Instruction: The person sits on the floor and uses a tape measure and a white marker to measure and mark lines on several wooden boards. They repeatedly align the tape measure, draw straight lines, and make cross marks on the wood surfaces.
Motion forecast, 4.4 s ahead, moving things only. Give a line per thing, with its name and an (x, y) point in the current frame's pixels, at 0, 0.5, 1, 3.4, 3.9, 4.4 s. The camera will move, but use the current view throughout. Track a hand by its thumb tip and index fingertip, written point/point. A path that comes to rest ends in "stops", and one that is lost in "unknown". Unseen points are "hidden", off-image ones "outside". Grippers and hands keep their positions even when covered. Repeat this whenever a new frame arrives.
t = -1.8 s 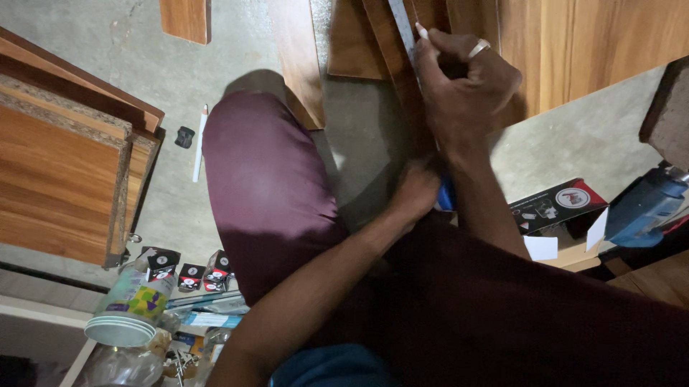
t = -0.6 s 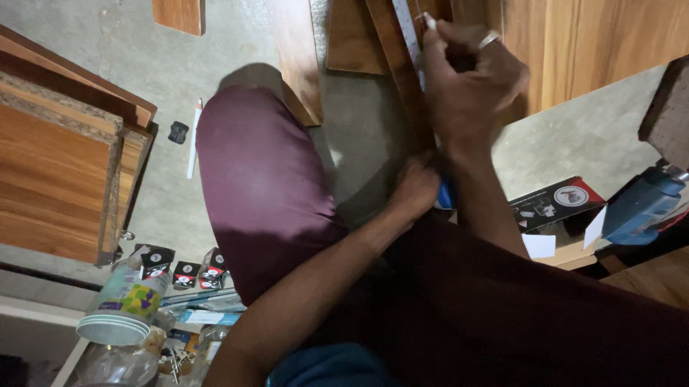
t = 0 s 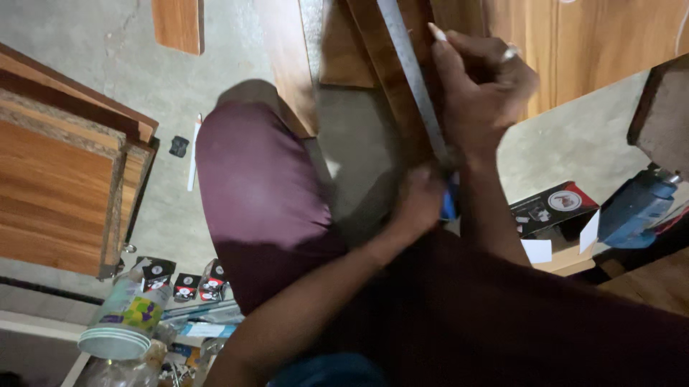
blue and white tape measure: (448, 200) (491, 185) (486, 186) (454, 182) (417, 159) (383, 49)
white marker pencil: (438, 33) (603, 31) (565, 35) hidden hidden (561, 107)
wooden board with circle mark: (571, 45) (571, 45) (571, 45) hidden (484, 93) (485, 77)
reddish-brown wooden board: (396, 67) (396, 67) (396, 67) hidden hidden (475, 128)
left hand: (441, 170)/(446, 172) (491, 148)/(505, 163) (476, 162)/(489, 165) (451, 148)/(463, 152) (413, 119)/(424, 120) outside/(363, 7)
right hand: (444, 41)/(451, 41) (540, 9)/(545, 51) (504, 17)/(512, 46) unknown

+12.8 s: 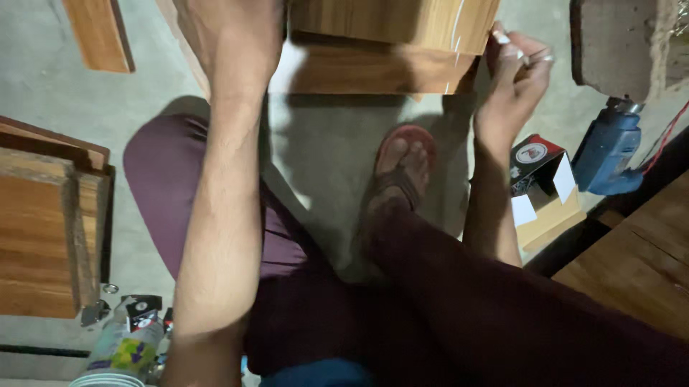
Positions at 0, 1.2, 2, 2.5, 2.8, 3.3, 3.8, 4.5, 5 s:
blue and white tape measure: hidden (293, 71) (294, 116) (321, 124) (416, 95) outside outside outside outside
white marker pencil: (506, 42) (501, 61) (492, 106) (510, 93) (482, 68) outside outside outside outside
wooden board with circle mark: (388, 22) outside (396, 19) outside stops
right hand: (514, 45)/(514, 40) (511, 68)/(509, 63) (500, 110)/(497, 103) (531, 92)/(520, 88) (467, 59)/(475, 31) outside outside outside outside

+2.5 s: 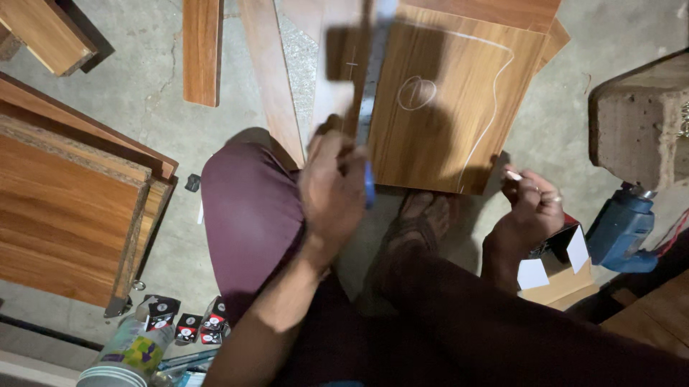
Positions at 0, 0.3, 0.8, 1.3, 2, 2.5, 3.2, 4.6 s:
blue and white tape measure: (365, 181) (440, 169) (492, 89) (504, 52) (533, 72) (537, 74) (532, 75) (427, 39)
white marker pencil: (516, 177) (492, 155) (504, 75) (519, 35) (388, 9) (381, 15) hidden outside
left hand: (363, 145)/(362, 152) (427, 139)/(428, 140) (423, 92)/(435, 91) (471, 92)/(478, 28) (467, 110)/(459, 116) (473, 112)/(466, 119) (472, 112)/(463, 121) (469, 96)/(466, 71)
right hand: (532, 178)/(524, 174) (480, 148)/(487, 130) (475, 80)/(495, 67) (495, 44)/(510, 25) (398, 13)/(384, 5) (390, 15)/(380, 13) (389, 8)/(393, 22) outside

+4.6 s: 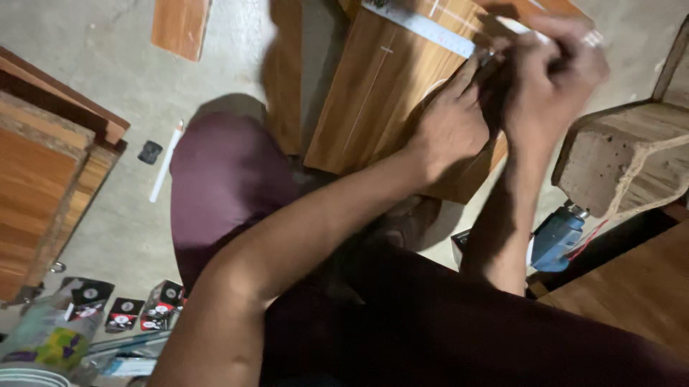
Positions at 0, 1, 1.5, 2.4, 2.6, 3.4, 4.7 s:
blue and white tape measure: (463, 46) (588, 48) (583, 43) (606, 47) (600, 51) (600, 53) (600, 44)
white marker pencil: (522, 29) (633, 14) hidden hidden hidden hidden hidden
left hand: (489, 122)/(491, 94) (524, 100)/(553, 14) (521, 100)/(541, 22) (501, 87)/(492, 91) (502, 87)/(492, 91) (504, 85)/(489, 91) (502, 81)/(487, 88)
right hand: (533, 30)/(526, 26) (586, 78)/(625, 41) (602, 60)/(613, 51) outside outside/(515, 1) outside outside

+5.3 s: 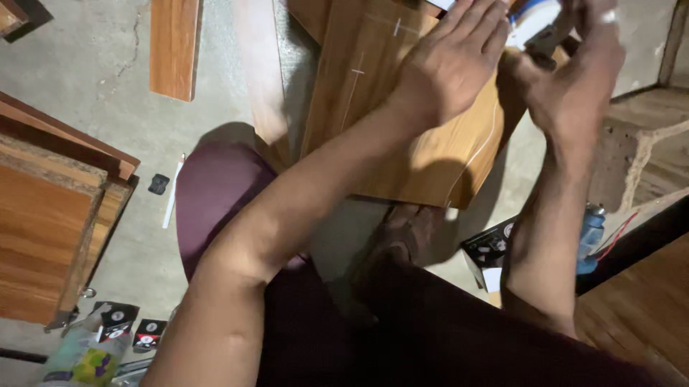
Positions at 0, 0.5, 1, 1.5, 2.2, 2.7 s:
blue and white tape measure: (535, 24) (518, 40) (423, 69) (396, 104) (384, 89) (366, 68)
white marker pencil: hidden (586, 40) (483, 87) (455, 116) (509, 91) (426, 180)
wooden board with circle mark: (415, 124) (415, 124) (415, 124) (415, 124) (428, 87) (368, 120)
left hand: (485, 60)/(494, 15) (462, 37)/outside (399, 11)/outside (350, 29)/(341, 44) (368, 52)/(375, 30) (363, 16)/(348, 20)
right hand: (518, 57)/outside (511, 64)/(569, 34) (414, 93)/(480, 70) (389, 127)/(447, 95) (456, 111)/(512, 84) (392, 205)/(420, 177)

